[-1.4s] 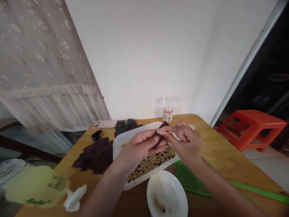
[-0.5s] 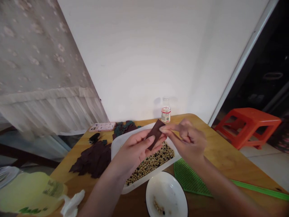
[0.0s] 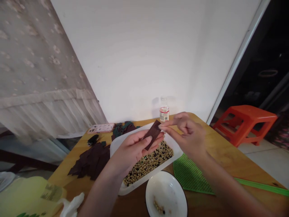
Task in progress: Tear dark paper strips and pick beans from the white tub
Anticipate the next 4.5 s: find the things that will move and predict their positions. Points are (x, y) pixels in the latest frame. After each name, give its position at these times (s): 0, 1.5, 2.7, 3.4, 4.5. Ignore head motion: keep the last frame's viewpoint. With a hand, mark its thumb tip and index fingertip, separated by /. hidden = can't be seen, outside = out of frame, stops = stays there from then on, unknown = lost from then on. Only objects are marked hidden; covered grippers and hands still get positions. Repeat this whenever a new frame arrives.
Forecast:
left hand: (154, 137)/(159, 130) (155, 139)/(161, 131) (147, 132)/(143, 132) (149, 136)/(148, 134) (148, 134)/(147, 133)
right hand: (165, 125)/(187, 136) (159, 131)/(182, 145) (163, 125)/(184, 129) (159, 135)/(183, 141) (166, 138)/(190, 145)

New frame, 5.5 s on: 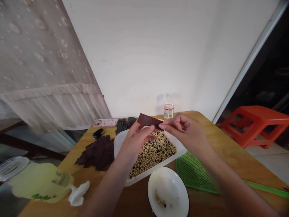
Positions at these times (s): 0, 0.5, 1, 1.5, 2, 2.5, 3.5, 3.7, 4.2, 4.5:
dark brown paper strip: (150, 122) (160, 144) (162, 162) (164, 175) stops
left hand: (153, 124)/(152, 122) (156, 143)/(165, 139) (161, 160)/(167, 156) (167, 172)/(175, 169) (163, 171)/(169, 164) (164, 169)/(170, 164) (164, 172)/(168, 169) (165, 169)/(168, 167) (165, 171)/(170, 172) (164, 172)/(170, 165)
right hand: (163, 126)/(181, 132) (171, 141)/(191, 139) (168, 148)/(182, 152) (169, 162)/(177, 162) (170, 166)/(171, 163) (170, 164)/(183, 167) (169, 166)/(177, 172) (169, 164)/(178, 165) (169, 165)/(171, 163) (171, 165)/(178, 169)

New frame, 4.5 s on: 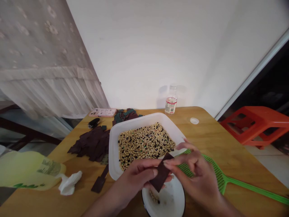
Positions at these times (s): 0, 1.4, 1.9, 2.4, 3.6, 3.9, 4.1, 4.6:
dark brown paper strip: (162, 172) (157, 162) (135, 139) (136, 141) (159, 167) (159, 170) (158, 167) (158, 171)
left hand: (161, 172)/(169, 164) (155, 160)/(161, 153) (134, 142)/(135, 133) (134, 143)/(139, 134) (157, 166)/(164, 162) (158, 166)/(166, 159) (158, 166)/(166, 159) (157, 171)/(165, 164)
right hand: (169, 164)/(178, 170) (176, 151)/(180, 149) (150, 143)/(148, 140) (146, 150)/(146, 151) (162, 156)/(162, 138) (164, 156)/(164, 145) (163, 162)/(165, 158) (167, 161)/(180, 173)

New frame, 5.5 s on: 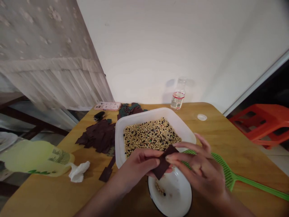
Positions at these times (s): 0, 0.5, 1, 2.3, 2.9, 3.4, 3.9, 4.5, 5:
left hand: (163, 161)/(172, 155) (163, 161)/(171, 155) (162, 160)/(170, 155) (165, 166)/(173, 166) (166, 164)/(172, 169) (164, 163)/(171, 164) (164, 163)/(170, 165) (166, 165)/(173, 168) (166, 165)/(175, 166)
right hand: (174, 156)/(179, 164) (174, 157)/(174, 163) (175, 155)/(176, 163) (175, 156)/(180, 170) (172, 155)/(186, 172) (174, 156)/(184, 166) (172, 155)/(179, 162) (172, 156)/(179, 167) (172, 153)/(176, 159)

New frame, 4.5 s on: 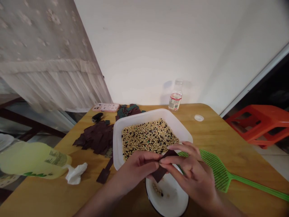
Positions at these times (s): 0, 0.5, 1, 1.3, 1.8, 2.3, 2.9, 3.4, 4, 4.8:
left hand: (163, 164)/(171, 167) (163, 164)/(172, 165) (164, 163)/(172, 164) (163, 162)/(170, 163) (163, 161)/(169, 161) (163, 161)/(168, 157) (163, 161)/(169, 157) (164, 163)/(172, 159) (163, 162)/(170, 161) (163, 161)/(169, 160)
right hand: (170, 155)/(176, 166) (170, 153)/(173, 158) (172, 150)/(174, 156) (172, 151)/(175, 158) (170, 152)/(173, 159) (170, 154)/(174, 163) (171, 152)/(177, 165) (171, 152)/(176, 163) (173, 151)/(176, 162) (172, 152)/(176, 159)

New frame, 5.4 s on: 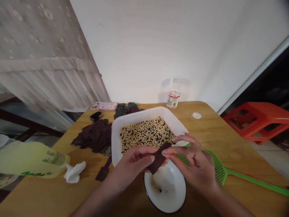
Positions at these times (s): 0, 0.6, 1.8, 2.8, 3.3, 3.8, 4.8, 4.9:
dark brown paper strip: (158, 158) (159, 162) (155, 167) (157, 168) (153, 160) (154, 160) (152, 156) (155, 161)
left hand: (159, 158)/(165, 157) (160, 159)/(167, 159) (161, 160)/(167, 157) (160, 160)/(167, 159) (158, 156)/(165, 154) (158, 156)/(164, 153) (157, 152)/(163, 148) (158, 155)/(164, 151)
right hand: (170, 150)/(175, 159) (171, 149)/(180, 161) (167, 152)/(172, 163) (168, 150)/(170, 157) (170, 149)/(169, 152) (170, 149)/(171, 154) (170, 149)/(174, 161) (170, 149)/(173, 159)

